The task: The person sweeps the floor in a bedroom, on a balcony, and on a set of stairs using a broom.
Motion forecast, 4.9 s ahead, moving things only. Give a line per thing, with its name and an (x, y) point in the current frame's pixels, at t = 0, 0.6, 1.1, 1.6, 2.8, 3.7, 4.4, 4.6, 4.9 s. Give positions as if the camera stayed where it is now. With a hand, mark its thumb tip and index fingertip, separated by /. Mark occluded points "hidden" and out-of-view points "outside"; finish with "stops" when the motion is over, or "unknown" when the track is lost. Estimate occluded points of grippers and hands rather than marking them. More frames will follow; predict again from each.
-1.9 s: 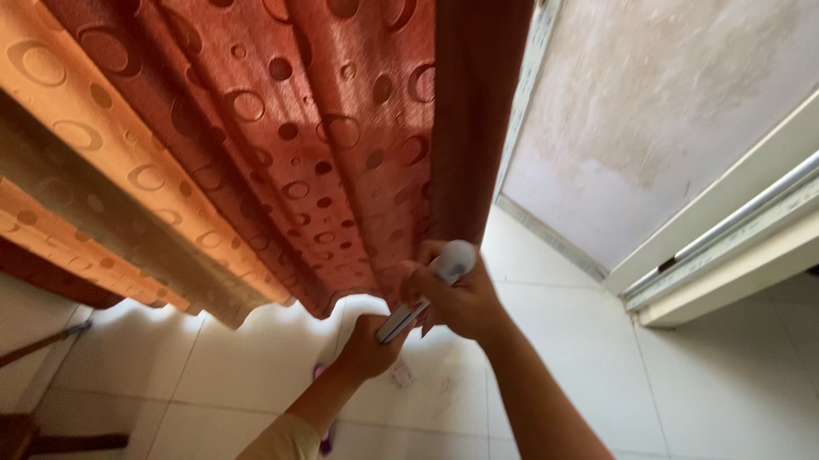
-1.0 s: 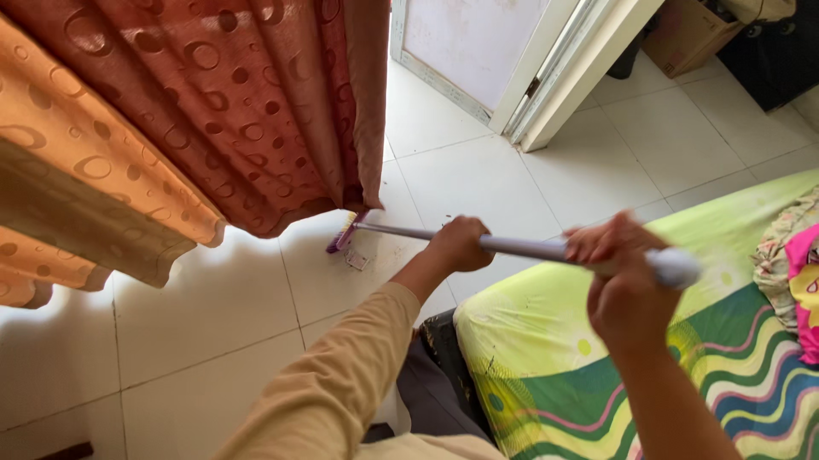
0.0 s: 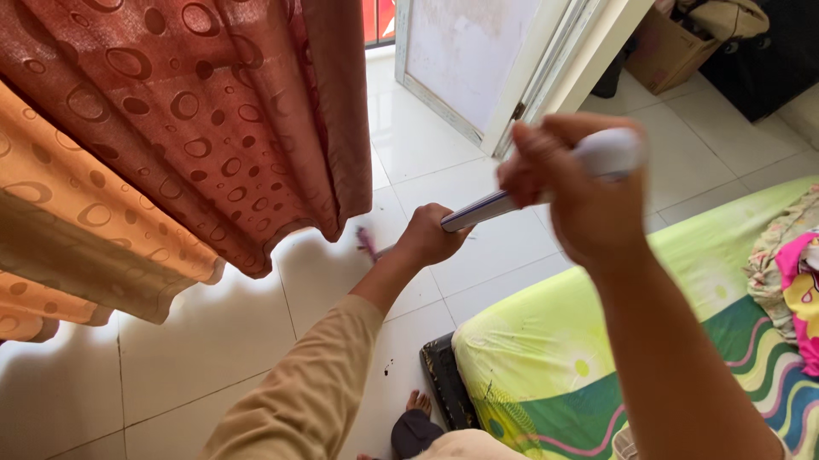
broom with pale blue handle and purple bristles: (458, 221) (434, 210) (328, 66) (187, 432) outside (38, 162) (387, 74) (434, 74) outside
left hand: (476, 219)/(456, 231) (455, 224)/(437, 243) (381, 116)/(359, 134) outside/(231, 457) outside (100, 218)/(116, 211) (417, 130)/(419, 134) (446, 121)/(435, 117) (526, 53)/(509, 56)
right hand: (520, 131)/(530, 177) (437, 151)/(481, 164) outside unknown

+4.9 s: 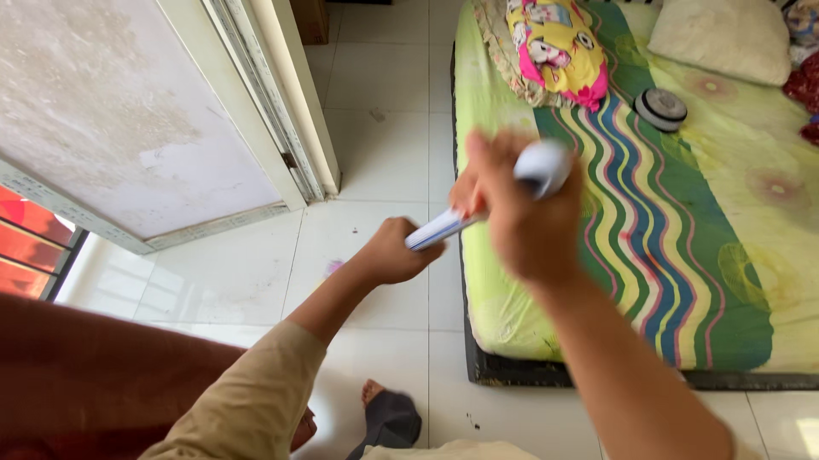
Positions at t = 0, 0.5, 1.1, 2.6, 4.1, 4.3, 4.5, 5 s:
broom with pale blue handle and purple bristles: (420, 239) (344, 119) outside outside outside outside outside outside
left hand: (438, 251)/(414, 262) (372, 143)/(366, 147) outside outside outside outside outside outside
right hand: (478, 147)/(494, 203) (320, 15)/(340, 57) outside outside outside outside outside outside

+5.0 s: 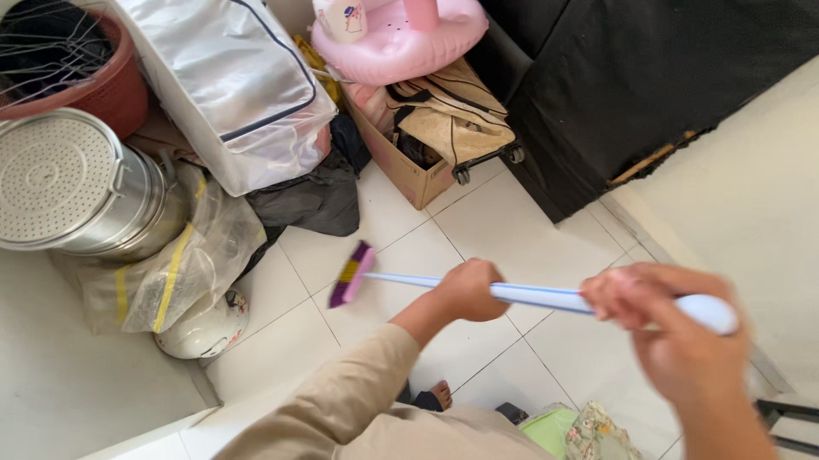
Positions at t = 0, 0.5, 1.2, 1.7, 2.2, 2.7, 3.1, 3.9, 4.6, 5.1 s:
broom with pale blue handle and purple bristles: (502, 293) (475, 205) outside outside outside outside outside outside outside outside
left hand: (502, 299)/(495, 305) (470, 217)/(462, 217) (760, 206)/(740, 207) outside outside outside outside outside outside outside
right hand: (626, 279)/(618, 316) (515, 215)/(528, 233) outside outside outside outside outside outside outside outside

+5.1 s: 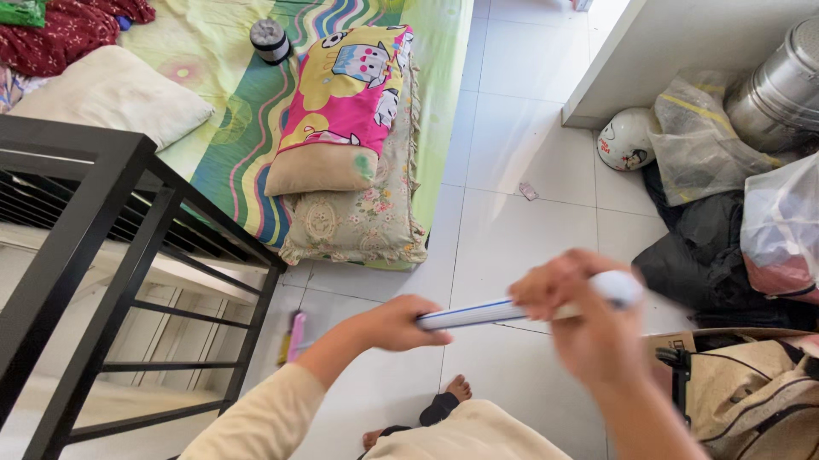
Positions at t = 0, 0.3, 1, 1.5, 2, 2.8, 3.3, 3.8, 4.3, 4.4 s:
broom with pale blue handle and purple bristles: (435, 319) (528, 276) (780, 56) (733, 104) (683, 80) outside outside outside outside outside
small pinkish wrapper: (527, 190) (527, 190) (527, 190) (527, 190) (527, 190) (527, 190) outside (566, 34) stops
left hand: (450, 345)/(430, 339) (524, 300)/(507, 307) (776, 128)/(751, 131) (724, 163)/(728, 174) (652, 117)/(650, 121) outside outside outside outside outside
right hand: (562, 282)/(566, 312) (635, 232)/(648, 230) outside (805, 15)/(787, 42) (773, 63)/(750, 73) outside outside outside outside outside

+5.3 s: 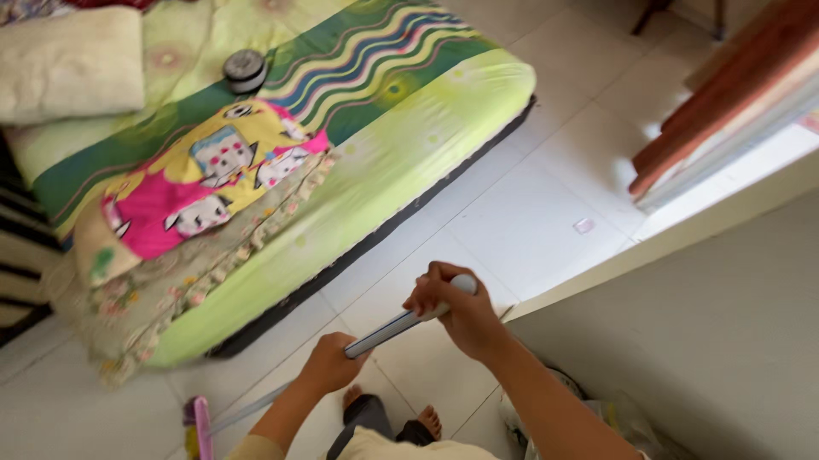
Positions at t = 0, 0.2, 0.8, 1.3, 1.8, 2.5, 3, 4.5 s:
broom with pale blue handle and purple bristles: (356, 348) (345, 339) (521, 87) outside outside outside outside outside
left hand: (377, 344)/(358, 357) (352, 341)/(345, 350) (541, 126)/(525, 137) (587, 25)/(579, 30) outside outside outside outside
right hand: (428, 279)/(449, 295) (395, 286)/(416, 299) (542, 2)/(557, 13) outside outside outside outside outside

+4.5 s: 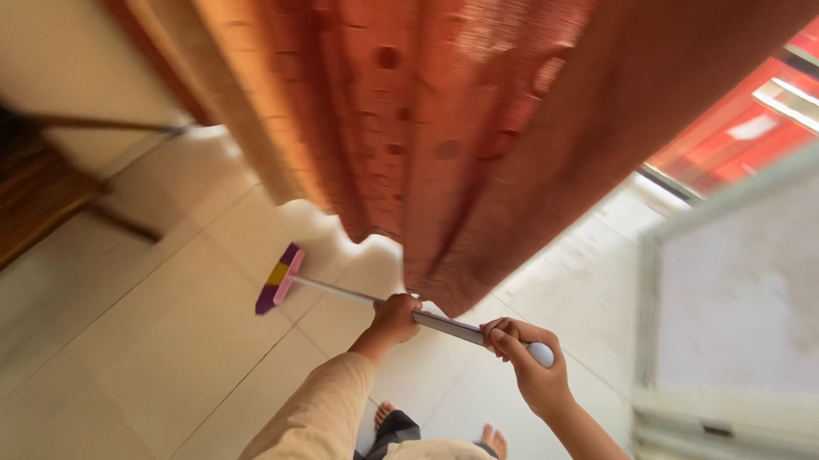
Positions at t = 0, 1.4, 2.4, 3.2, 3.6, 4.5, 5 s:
broom with pale blue handle and purple bristles: (422, 318) outside outside outside outside outside outside
left hand: (415, 322)/(414, 323) outside outside outside outside outside outside

